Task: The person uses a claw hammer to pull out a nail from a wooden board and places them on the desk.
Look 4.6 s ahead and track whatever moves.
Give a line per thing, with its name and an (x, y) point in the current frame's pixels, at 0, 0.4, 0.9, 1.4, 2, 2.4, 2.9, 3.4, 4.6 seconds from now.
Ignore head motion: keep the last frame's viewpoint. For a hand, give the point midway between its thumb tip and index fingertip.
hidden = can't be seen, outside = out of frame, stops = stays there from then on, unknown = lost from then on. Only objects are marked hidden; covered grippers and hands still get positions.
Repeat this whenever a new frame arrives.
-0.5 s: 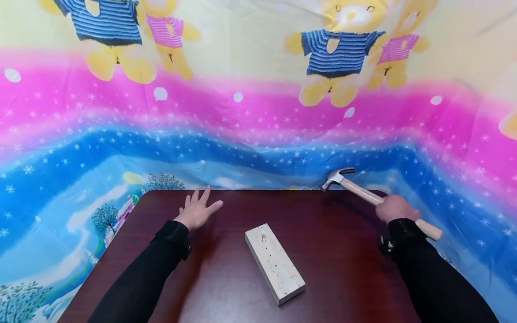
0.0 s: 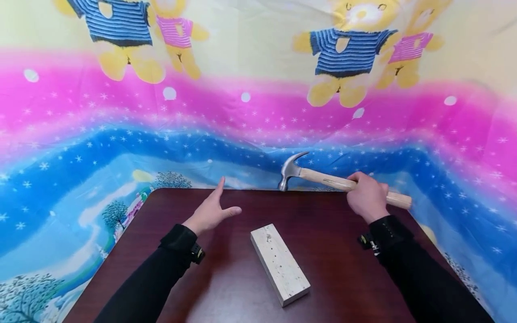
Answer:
claw hammer with wooden handle: (339, 184) (315, 191) (303, 200) (295, 197) (294, 188) (304, 195) (320, 195) (310, 189) (268, 203)
left hand: (231, 192) (243, 190) (251, 192) (243, 203) (240, 199) (248, 206) (267, 212) (259, 230) (262, 240)
right hand: (353, 188) (330, 193) (318, 201) (317, 191) (359, 176) (345, 167) (332, 164) (302, 177) (251, 193)

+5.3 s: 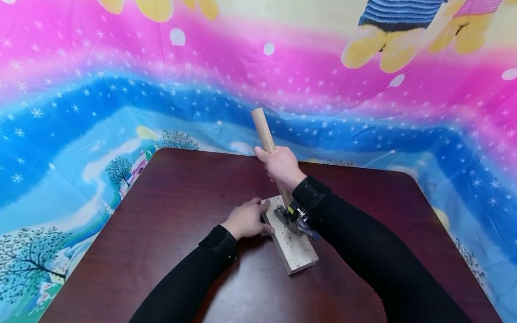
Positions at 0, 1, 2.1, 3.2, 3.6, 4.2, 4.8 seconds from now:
claw hammer with wooden handle: (276, 172) (299, 172) (298, 177) (299, 178) (299, 178) (301, 178) (316, 200)
left hand: (273, 215) (273, 215) (273, 216) (274, 220) (273, 223) (272, 229) (269, 230)
right hand: (258, 156) (285, 155) (298, 115) (298, 124) (298, 123) (300, 123) (341, 160)

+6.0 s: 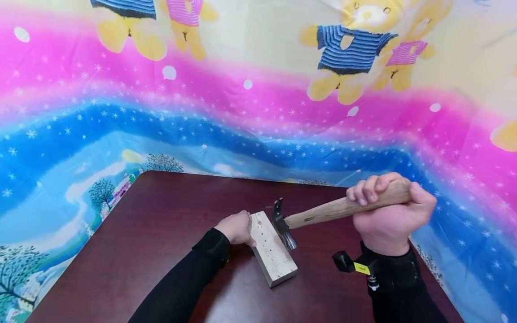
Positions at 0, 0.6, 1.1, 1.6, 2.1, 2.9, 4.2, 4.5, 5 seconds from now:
claw hammer with wooden handle: (335, 210) (372, 220) (371, 212) (373, 212) (367, 210) (354, 221) (357, 223) (357, 221) (354, 219)
small metal nail: (271, 207) (265, 198) (266, 205) (268, 212) (266, 204) (185, 222) (152, 293) (162, 286) (162, 286)
left hand: (253, 239) (251, 225) (264, 200) (271, 213) (266, 203) (184, 227) (157, 286) unknown
right hand: (395, 188) (495, 213) (487, 196) (480, 186) (466, 182) (410, 181) (414, 190) (416, 190) (404, 188)

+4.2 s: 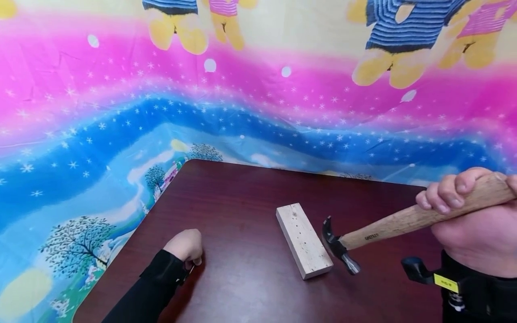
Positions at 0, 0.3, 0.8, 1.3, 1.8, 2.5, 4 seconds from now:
claw hammer with wooden handle: (404, 222) (404, 220) (400, 216) (383, 212) (371, 207) (297, 191) (256, 238)
right hand: (483, 187) (486, 187) (469, 185) (445, 184) (424, 170) (392, 137) (375, 162)

